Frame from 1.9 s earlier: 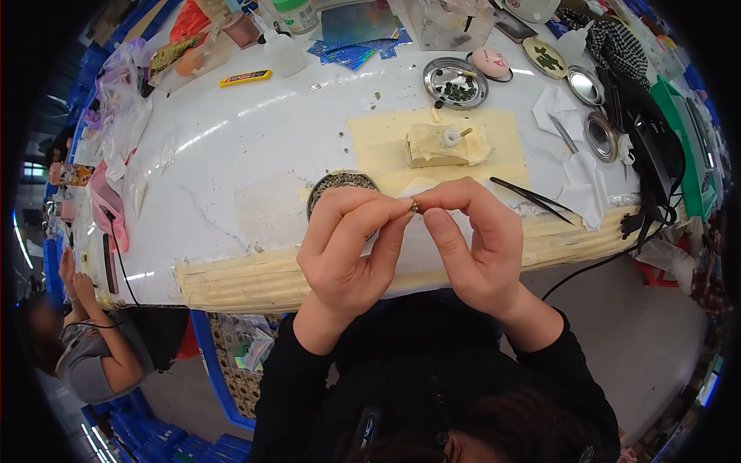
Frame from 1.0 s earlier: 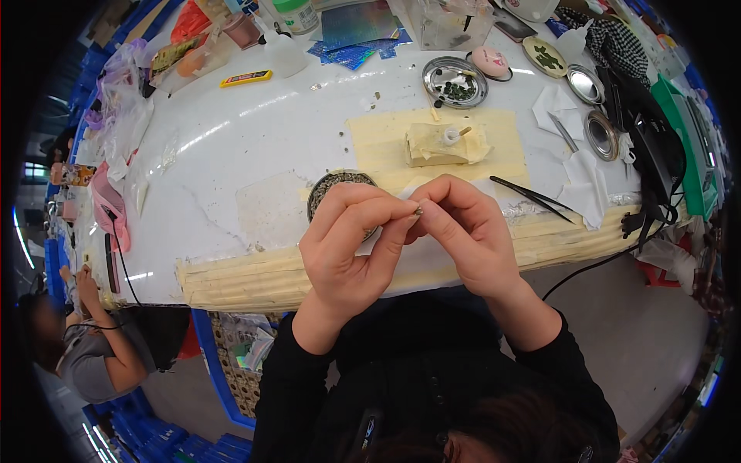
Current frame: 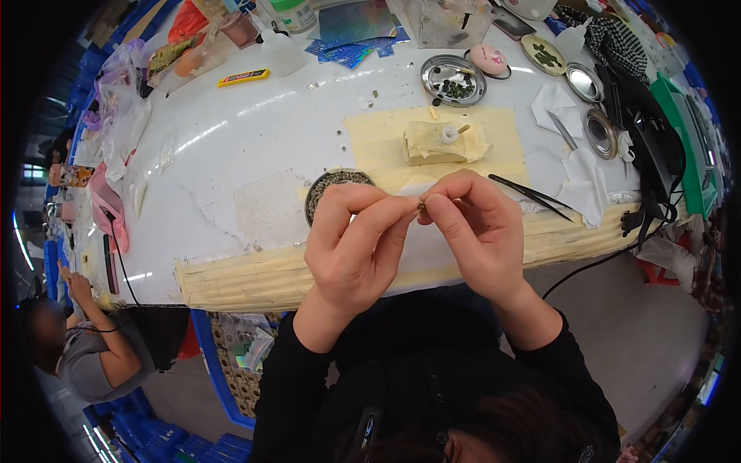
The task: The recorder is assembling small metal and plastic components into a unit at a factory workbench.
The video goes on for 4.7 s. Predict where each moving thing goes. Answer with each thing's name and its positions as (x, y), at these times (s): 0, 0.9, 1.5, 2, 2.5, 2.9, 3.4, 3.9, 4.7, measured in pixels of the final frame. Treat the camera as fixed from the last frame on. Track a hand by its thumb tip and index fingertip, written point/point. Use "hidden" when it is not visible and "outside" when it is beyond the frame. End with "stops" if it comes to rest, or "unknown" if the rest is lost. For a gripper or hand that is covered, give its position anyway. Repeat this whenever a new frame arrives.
right hand: (427, 206)/(425, 202) (432, 202)/(422, 204) (431, 204)/(421, 209) (434, 209)/(434, 207) (427, 221)/(418, 195) (426, 215)/(429, 196) (430, 213)/(430, 205) (436, 210)/(428, 208) (431, 213)/(431, 211)

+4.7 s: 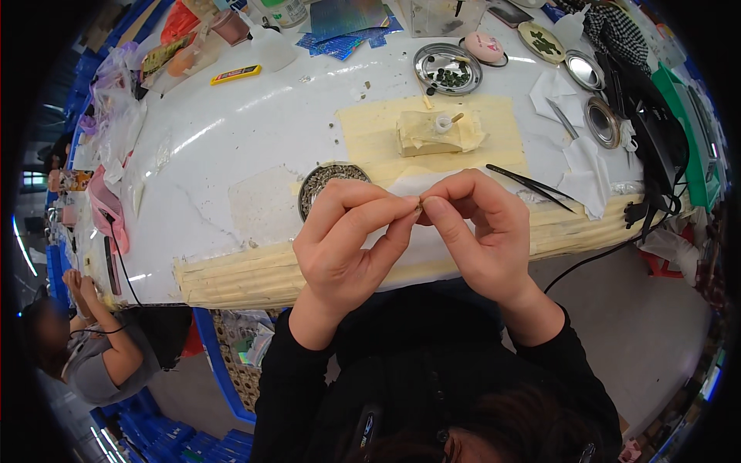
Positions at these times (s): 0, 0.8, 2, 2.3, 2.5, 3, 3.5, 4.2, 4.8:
left hand: (408, 212)/(407, 198) (410, 214)/(410, 197) (409, 214)/(410, 196) (410, 215)/(411, 198) (408, 214)/(412, 198) (407, 218)/(407, 202) (409, 219)/(414, 204) (409, 215)/(415, 198) (405, 227)/(408, 204)
right hand: (426, 206)/(426, 203) (428, 211)/(436, 205) (426, 207)/(435, 203) (427, 207)/(438, 204) (428, 207)/(439, 206) (425, 217)/(434, 209) (431, 216)/(442, 209) (434, 215)/(444, 208) (422, 218)/(430, 211)

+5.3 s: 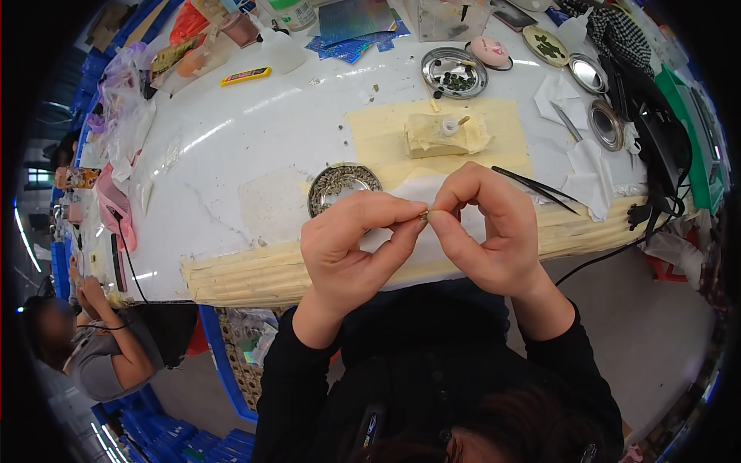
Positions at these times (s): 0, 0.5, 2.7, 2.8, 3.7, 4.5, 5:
needle glue applicator with tan handle: (462, 120) (462, 120) (464, 186) (463, 186) (465, 194) (493, 152) (462, 120)
right hand: (430, 218)/(439, 211) (471, 162)/(482, 149) (484, 178)/(470, 171) (482, 179)/(470, 171) (471, 188)/(470, 178) (497, 150)/(491, 149) (457, 127)/(468, 118)

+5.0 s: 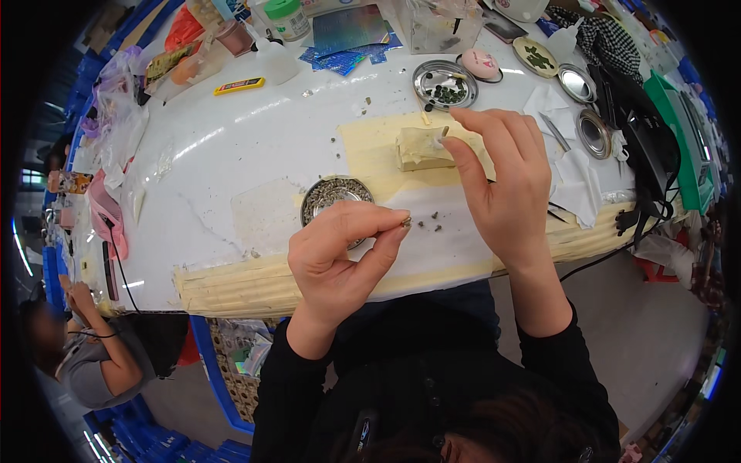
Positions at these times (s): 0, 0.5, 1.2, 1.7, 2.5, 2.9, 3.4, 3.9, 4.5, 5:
right hand: (450, 141)/(460, 132) (421, 217)/(430, 213) (422, 224)/(428, 225) (422, 225)/(427, 221) (418, 229)/(426, 222) (423, 220)/(430, 213) (425, 226)/(432, 217) (420, 219)/(432, 211) stops

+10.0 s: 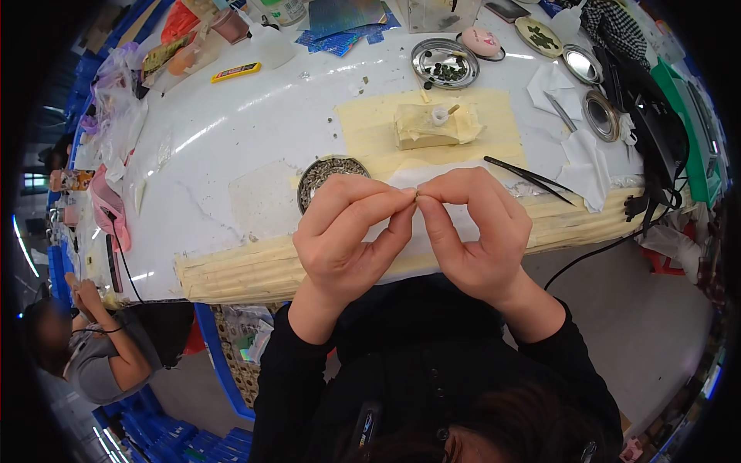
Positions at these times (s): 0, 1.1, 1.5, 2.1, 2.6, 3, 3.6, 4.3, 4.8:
small metal jewelry piece: (416, 194) hidden hidden (431, 232) (424, 220) stops
left hand: (403, 203)/(407, 192) (419, 226)/(426, 213) (422, 237)/(420, 228) (418, 236)/(421, 232) (411, 225)/(414, 212) stops
right hand: (426, 195)/(432, 194) (441, 219)/(446, 209) (435, 232)/(437, 223) (432, 236)/(433, 229) (429, 221)/(430, 215) (433, 221)/(433, 212) stops

